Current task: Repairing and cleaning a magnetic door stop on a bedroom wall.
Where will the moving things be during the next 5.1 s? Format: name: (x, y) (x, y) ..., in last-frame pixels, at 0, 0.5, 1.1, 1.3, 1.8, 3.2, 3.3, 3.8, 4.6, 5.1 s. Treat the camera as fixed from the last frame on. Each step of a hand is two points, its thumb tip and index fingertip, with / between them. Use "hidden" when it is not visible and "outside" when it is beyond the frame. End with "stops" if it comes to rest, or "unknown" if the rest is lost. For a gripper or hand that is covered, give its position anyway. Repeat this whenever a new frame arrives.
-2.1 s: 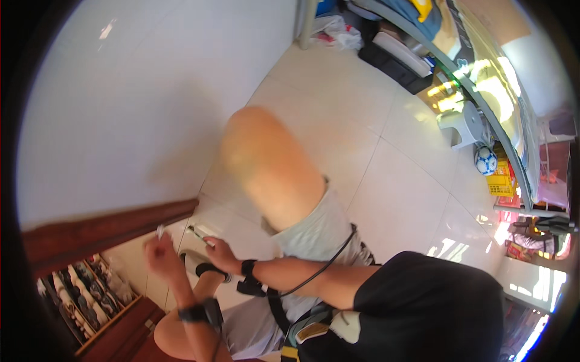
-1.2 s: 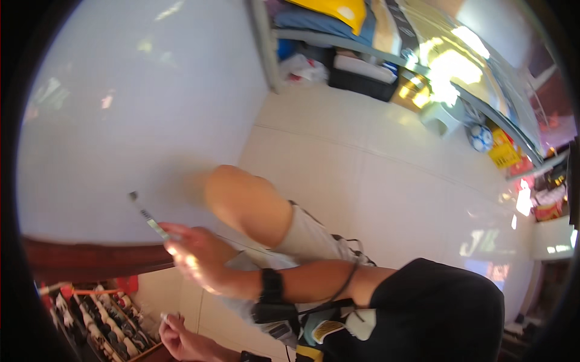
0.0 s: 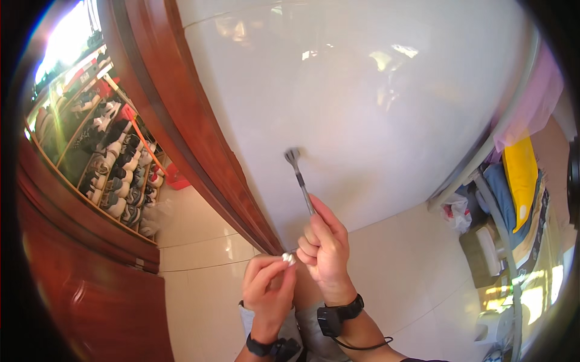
gray metal scraper tool: (301, 180) (270, 144) (260, 138) (267, 157) (261, 143) (390, 81) (415, 65) (444, 72) (355, 204) (361, 227)
crumpled white tissue: (288, 259) (256, 258) (252, 268) (255, 277) (256, 278) (283, 263) (282, 258) (278, 228) (267, 129) (290, 163)
left hand: (287, 266)/(284, 263) (259, 266)/(253, 264) (257, 275)/(250, 272) (260, 281)/(255, 280) (262, 285)/(254, 282) (238, 280)/(235, 278) (243, 281)/(241, 279) (225, 273)/(224, 274) (268, 140)/(264, 133) (295, 176)/(296, 170)
right hand: (315, 217)/(308, 198) (291, 199)/(281, 170) (282, 200)/(280, 155) (284, 212)/(281, 169) (284, 203)/(278, 158) (390, 125)/(392, 103) (426, 104)/(429, 86) (439, 101)/(439, 87) (369, 226)/(365, 216) (372, 251)/(366, 240)

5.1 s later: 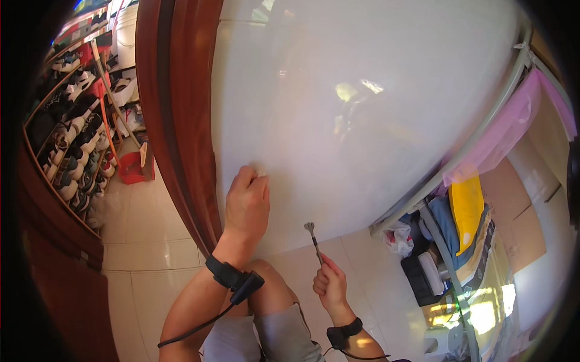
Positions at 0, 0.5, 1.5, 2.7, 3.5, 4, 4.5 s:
gray metal scraper tool: (314, 242) (294, 208) (284, 197) (258, 185) (252, 143) (261, 161) (274, 186)
crumpled white tissue: (261, 173) (271, 229) hidden hidden hidden hidden hidden
left hand: (263, 185)/(266, 180) (273, 233)/(271, 230) (299, 252)/(298, 250) (292, 245)/(289, 244) (288, 242)/(283, 241) (289, 241)/(284, 240) (276, 237)/(277, 234)
right hand: (324, 265)/(318, 254) (304, 239)/(308, 220) (293, 232)/(292, 211) (269, 225)/(270, 200) (258, 200)/(263, 173) (266, 211)/(273, 181) (281, 222)/(284, 199)

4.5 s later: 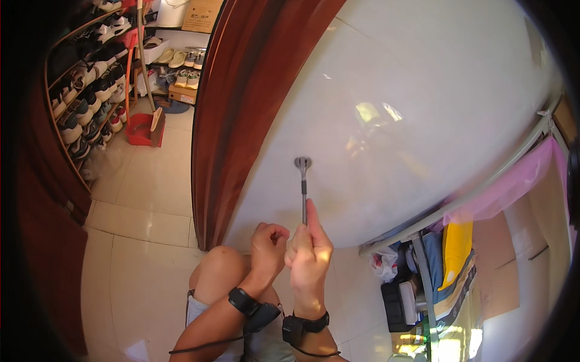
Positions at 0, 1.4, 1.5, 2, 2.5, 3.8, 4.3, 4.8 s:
gray metal scraper tool: (304, 188) (334, 205) (349, 198) (334, 201) (289, 271) (281, 257) (285, 258) (317, 212)
crumpled white tissue: hidden (296, 243) (290, 245) (295, 237) (325, 197) (304, 152) (281, 201) (273, 194)
left hand: (285, 237)/(287, 235) (296, 245)/(290, 245) (293, 246)/(286, 244) (296, 239)/(287, 241) (324, 203)/(316, 207) (304, 156)/(298, 173) (286, 205)/(280, 216) (277, 197)/(272, 209)
right hand: (304, 225)/(309, 203) (328, 234)/(329, 217) (341, 226)/(343, 210) (330, 230)/(332, 213) (286, 292)/(290, 279) (282, 286)/(276, 278) (292, 280)/(280, 274) (316, 239)/(314, 227)

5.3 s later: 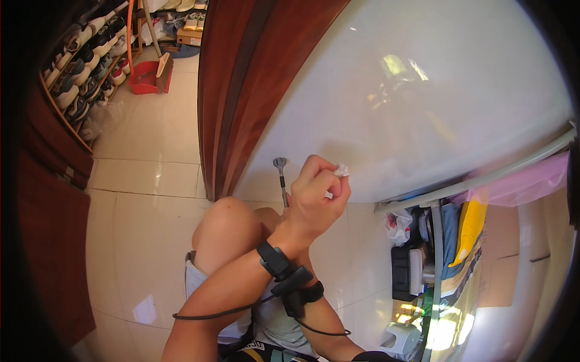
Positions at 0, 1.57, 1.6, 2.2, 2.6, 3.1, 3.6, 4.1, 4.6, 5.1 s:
gray metal scraper tool: (283, 182) (322, 179) (329, 177) (312, 178) (313, 173) (297, 184) (275, 191) (282, 186) (309, 191) (298, 186)
crumpled white tissue: (341, 171) (307, 150) (308, 149) (297, 153) (282, 155) (288, 154) (275, 152) (285, 155) (293, 159) (291, 152)
left hand: (344, 174)/(331, 187) (311, 149)/(303, 156) (312, 150)/(304, 157) (303, 149)/(292, 156) (284, 152)/(276, 159) (288, 150)/(280, 157) (276, 147)/(269, 149) (285, 149)/(281, 151) (291, 151)/(289, 153) (292, 146)/(289, 148)
right hand: (290, 208)/(287, 201) (329, 202)/(324, 190) (332, 201)/(327, 190) (310, 207)/(306, 196) (314, 201)/(309, 189) (299, 206)/(292, 199) (284, 207)/(278, 207) (289, 204)/(285, 204) (300, 205)/(292, 201) (295, 200)/(288, 196)

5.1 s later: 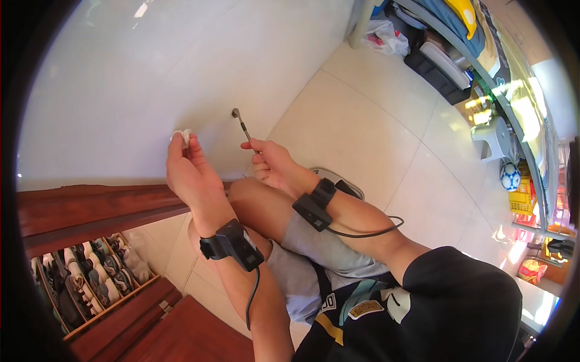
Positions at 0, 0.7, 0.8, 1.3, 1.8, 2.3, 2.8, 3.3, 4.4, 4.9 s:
gray metal scraper tool: (243, 126) (253, 118) (262, 110) (252, 118) (252, 113) (250, 114) (252, 113) (249, 114) (257, 111) (254, 111)
crumpled white tissue: (183, 136) (182, 137) (181, 142) (184, 130) (194, 127) (183, 132) (184, 134) (185, 132) (190, 128) (183, 129)
left hand: (175, 134)/(179, 134) (174, 135)/(174, 139) (173, 139)/(173, 141) (176, 127)/(178, 129) (185, 122)/(187, 123) (177, 129)/(179, 130) (176, 131)/(178, 132) (176, 130)/(178, 131) (181, 127)/(184, 129) (175, 127)/(177, 127)
right hand: (254, 136)/(247, 141) (260, 138)/(252, 139) (264, 133)/(256, 132) (261, 130)/(256, 122) (262, 129)/(255, 126) (262, 128)/(256, 125) (261, 127)/(256, 126) (260, 128)/(256, 128) (263, 127)/(258, 126) (259, 127)/(255, 129)

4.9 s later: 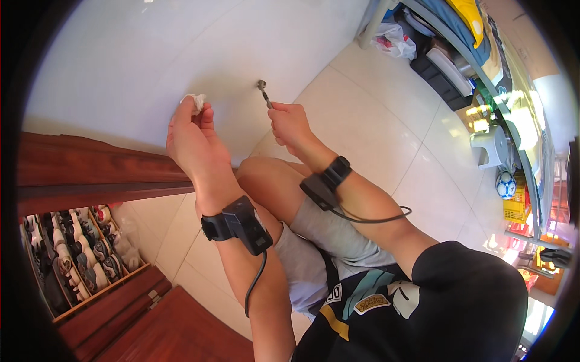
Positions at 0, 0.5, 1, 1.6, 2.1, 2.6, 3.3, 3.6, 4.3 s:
gray metal scraper tool: (266, 96) (264, 97) (256, 102) (261, 97) (263, 109) (262, 101) (261, 100) (261, 100) (266, 97)
crumpled white tissue: (196, 102) (211, 100) (197, 104) (200, 102) (197, 105) (206, 98) (223, 95) stops
left hand: (188, 100)/(190, 100) (198, 98)/(200, 100) (190, 98)/(191, 100) (192, 98)/(193, 101) (188, 101)/(191, 102) (200, 91)/(199, 98) (214, 89)/(212, 100) stops
right hand: (269, 112)/(265, 114) (270, 113)/(265, 114) (264, 118)/(260, 120) (269, 115)/(263, 113) (275, 125)/(272, 113) (272, 118)/(265, 109) stops

